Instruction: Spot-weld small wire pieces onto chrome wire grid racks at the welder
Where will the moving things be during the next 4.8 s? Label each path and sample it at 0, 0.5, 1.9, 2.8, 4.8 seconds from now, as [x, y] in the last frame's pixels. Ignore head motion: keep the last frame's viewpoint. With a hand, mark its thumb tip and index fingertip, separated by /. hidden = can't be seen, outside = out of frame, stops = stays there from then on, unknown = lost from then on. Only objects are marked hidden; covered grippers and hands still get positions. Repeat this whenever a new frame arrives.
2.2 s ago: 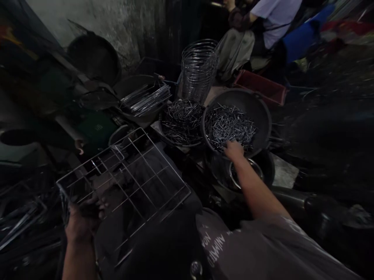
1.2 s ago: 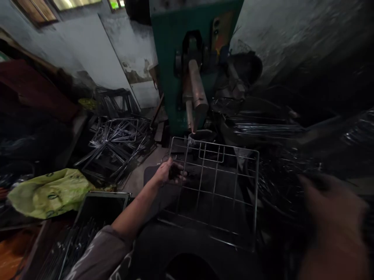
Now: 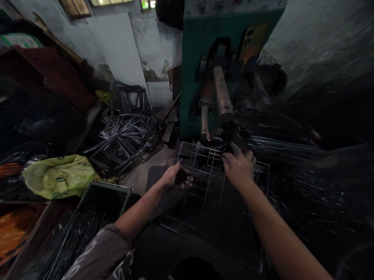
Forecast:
chrome wire grid rack: [216, 198] [217, 193] [219, 178] [207, 175] [208, 176]
left hand: [180, 162]/[188, 173] [182, 159]/[185, 167] [186, 153]/[189, 161] [173, 160]/[175, 168] [169, 157]/[170, 167]
right hand: [224, 158]/[224, 158] [223, 150]/[223, 151] [224, 143]/[221, 142] [245, 155]/[243, 152] unknown

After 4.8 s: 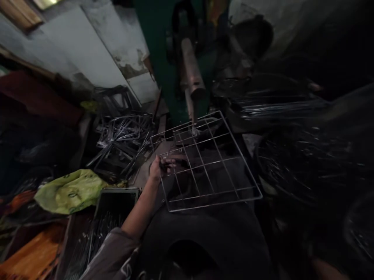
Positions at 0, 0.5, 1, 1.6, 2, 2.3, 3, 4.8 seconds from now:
chrome wire grid rack: [202, 162] [201, 162] [199, 161] [199, 163] [198, 162] [200, 161] [204, 150] [182, 117]
straight wire rod: hidden hidden [255, 164] [194, 158] [195, 160] [197, 158] [201, 146] [181, 115]
left hand: [159, 152]/[162, 162] [157, 153]/[162, 162] [157, 151]/[162, 160] [156, 152]/[161, 161] [155, 151]/[160, 159] [157, 147]/[162, 156] [162, 135]/[167, 144] [146, 117]/[151, 123]

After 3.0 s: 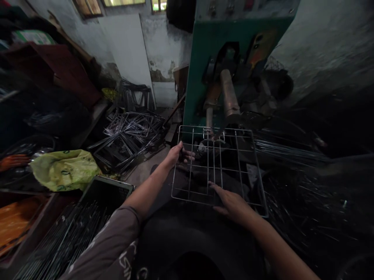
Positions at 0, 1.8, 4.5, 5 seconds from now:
chrome wire grid rack: [217, 166] [204, 131] [185, 144] [193, 155]
straight wire rod: [214, 162] [203, 128] hidden hidden
left hand: [182, 141]/[183, 150] [169, 120]/[173, 127] [169, 153]/[169, 150] [172, 152]/[172, 151]
right hand: [218, 206]/[208, 186] [222, 152]/[221, 147] unknown

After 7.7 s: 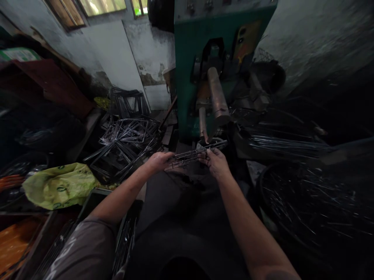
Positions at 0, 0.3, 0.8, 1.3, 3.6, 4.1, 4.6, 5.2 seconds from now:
chrome wire grid rack: [195, 156] [194, 154] [192, 155] [193, 154] [199, 161] [206, 165] [219, 165] [224, 158]
small metal wire piece: hidden hidden hidden hidden hidden outside [262, 228] [204, 162]
left hand: [174, 160]/[175, 158] [174, 159]/[175, 155] [174, 159]/[174, 158] [174, 160]/[175, 159] [176, 167]/[169, 170] [185, 168]/[177, 170] [190, 169]/[184, 172] [200, 165]/[194, 166]

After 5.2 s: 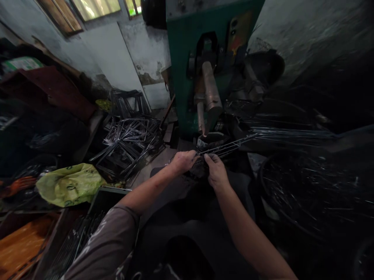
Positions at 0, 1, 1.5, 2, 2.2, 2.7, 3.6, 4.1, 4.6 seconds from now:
chrome wire grid rack: [221, 149] [218, 136] [217, 136] [214, 137] [218, 138] [219, 137] [220, 141] [213, 156] [218, 152]
small metal wire piece: [202, 154] [201, 140] [201, 140] [201, 140] hidden hidden hidden hidden hidden
left hand: [199, 157]/[193, 159] [198, 144]/[194, 147] [198, 144]/[194, 148] [198, 143]/[194, 147] [201, 142]/[198, 146] [204, 140]/[201, 143] [199, 142]/[196, 147] [184, 156]/[181, 159] [200, 158]/[194, 162]
right hand: [206, 155]/[206, 157] [204, 140]/[206, 142] [203, 140]/[205, 142] [203, 140]/[204, 144] [205, 146]/[206, 146] [205, 154]/[207, 152] [205, 164]/[205, 163] [227, 169]/[225, 169] unknown

